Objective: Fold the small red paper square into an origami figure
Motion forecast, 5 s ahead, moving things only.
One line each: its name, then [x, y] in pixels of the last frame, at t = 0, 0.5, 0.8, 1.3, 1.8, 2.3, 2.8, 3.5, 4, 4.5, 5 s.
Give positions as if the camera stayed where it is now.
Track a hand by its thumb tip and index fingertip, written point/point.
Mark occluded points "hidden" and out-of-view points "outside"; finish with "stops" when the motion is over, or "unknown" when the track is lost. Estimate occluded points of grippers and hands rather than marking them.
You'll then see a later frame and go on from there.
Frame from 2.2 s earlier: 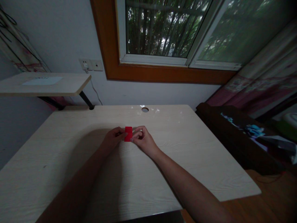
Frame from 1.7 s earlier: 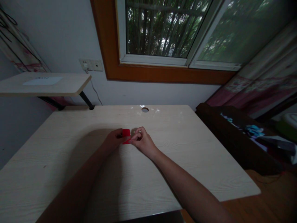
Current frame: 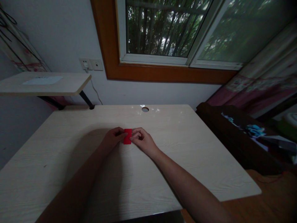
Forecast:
left hand: [127, 134]/[125, 135] [128, 136]/[128, 134] [128, 134]/[127, 128] [128, 134]/[128, 128] [127, 134]/[129, 127] [128, 134]/[131, 130] stops
right hand: [131, 139]/[133, 134] [132, 136]/[133, 138] [132, 136]/[134, 137] [131, 137]/[132, 138] [132, 137]/[133, 138] [131, 138]/[131, 137] [131, 139]/[130, 137] [132, 135]/[131, 137] [133, 134]/[133, 138] stops

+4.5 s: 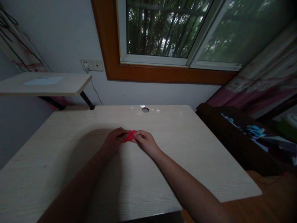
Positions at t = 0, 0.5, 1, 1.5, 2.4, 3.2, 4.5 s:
left hand: [128, 135]/[132, 133] [128, 135]/[131, 133] [127, 134]/[128, 127] [126, 132]/[130, 131] [129, 137]/[128, 138] [127, 136]/[126, 137] [127, 135]/[126, 137]
right hand: [134, 134]/[133, 138] [134, 134]/[134, 137] [133, 141]/[129, 136] [132, 138]/[131, 137] [133, 137]/[132, 138] [137, 135]/[136, 135] [137, 134]/[136, 137]

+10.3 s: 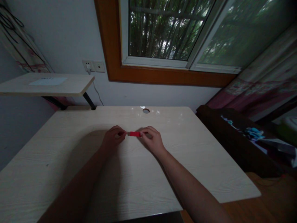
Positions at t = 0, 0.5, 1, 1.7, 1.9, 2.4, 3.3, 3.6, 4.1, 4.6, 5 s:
left hand: [125, 133]/[124, 135] [129, 137]/[131, 137] [130, 138]/[130, 139] [128, 135]/[128, 137] [126, 135]/[127, 136] [126, 134]/[126, 137] [124, 133]/[124, 135] [124, 131]/[126, 131] [128, 135]/[127, 137] [130, 137]/[130, 139] [126, 134]/[126, 136]
right hand: [142, 134]/[140, 135] [138, 136]/[136, 137] [135, 138]/[133, 139] [140, 133]/[138, 134] [141, 133]/[139, 134] [141, 133]/[139, 134] [142, 132]/[140, 134] [142, 132]/[140, 134] [140, 134]/[138, 136] [135, 138]/[133, 139] [143, 132]/[142, 133]

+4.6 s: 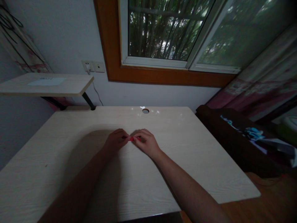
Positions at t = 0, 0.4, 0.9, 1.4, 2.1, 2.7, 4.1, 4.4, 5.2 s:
left hand: [129, 138]/[129, 140] [125, 134]/[125, 137] [128, 136]/[128, 136] [128, 137]/[128, 138] [123, 131]/[124, 130] [130, 140]/[132, 132] [130, 140]/[129, 133] [131, 141]/[130, 134] [129, 138]/[128, 140]
right hand: [135, 138]/[133, 139] [143, 132]/[141, 133] [137, 136]/[135, 137] [136, 137]/[134, 138] [142, 133]/[140, 135] [139, 135]/[138, 137] [133, 141]/[132, 133] [136, 137]/[133, 133] [137, 135]/[139, 142]

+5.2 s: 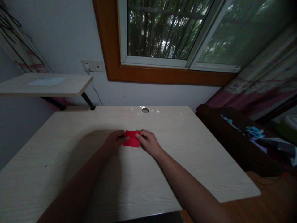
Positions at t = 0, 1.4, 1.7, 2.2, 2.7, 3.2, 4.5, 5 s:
left hand: [129, 138]/[127, 140] [128, 138]/[129, 135] [127, 137]/[130, 134] [128, 137]/[127, 136] [128, 138]/[128, 135] [129, 138]/[130, 139] [127, 137]/[128, 137] [123, 133]/[122, 135]
right hand: [137, 135]/[139, 142] [136, 136]/[136, 133] [138, 136]/[135, 134] [139, 138]/[135, 137] [134, 138]/[133, 135] [134, 138]/[132, 139] [135, 137]/[133, 137] [141, 133]/[139, 134]

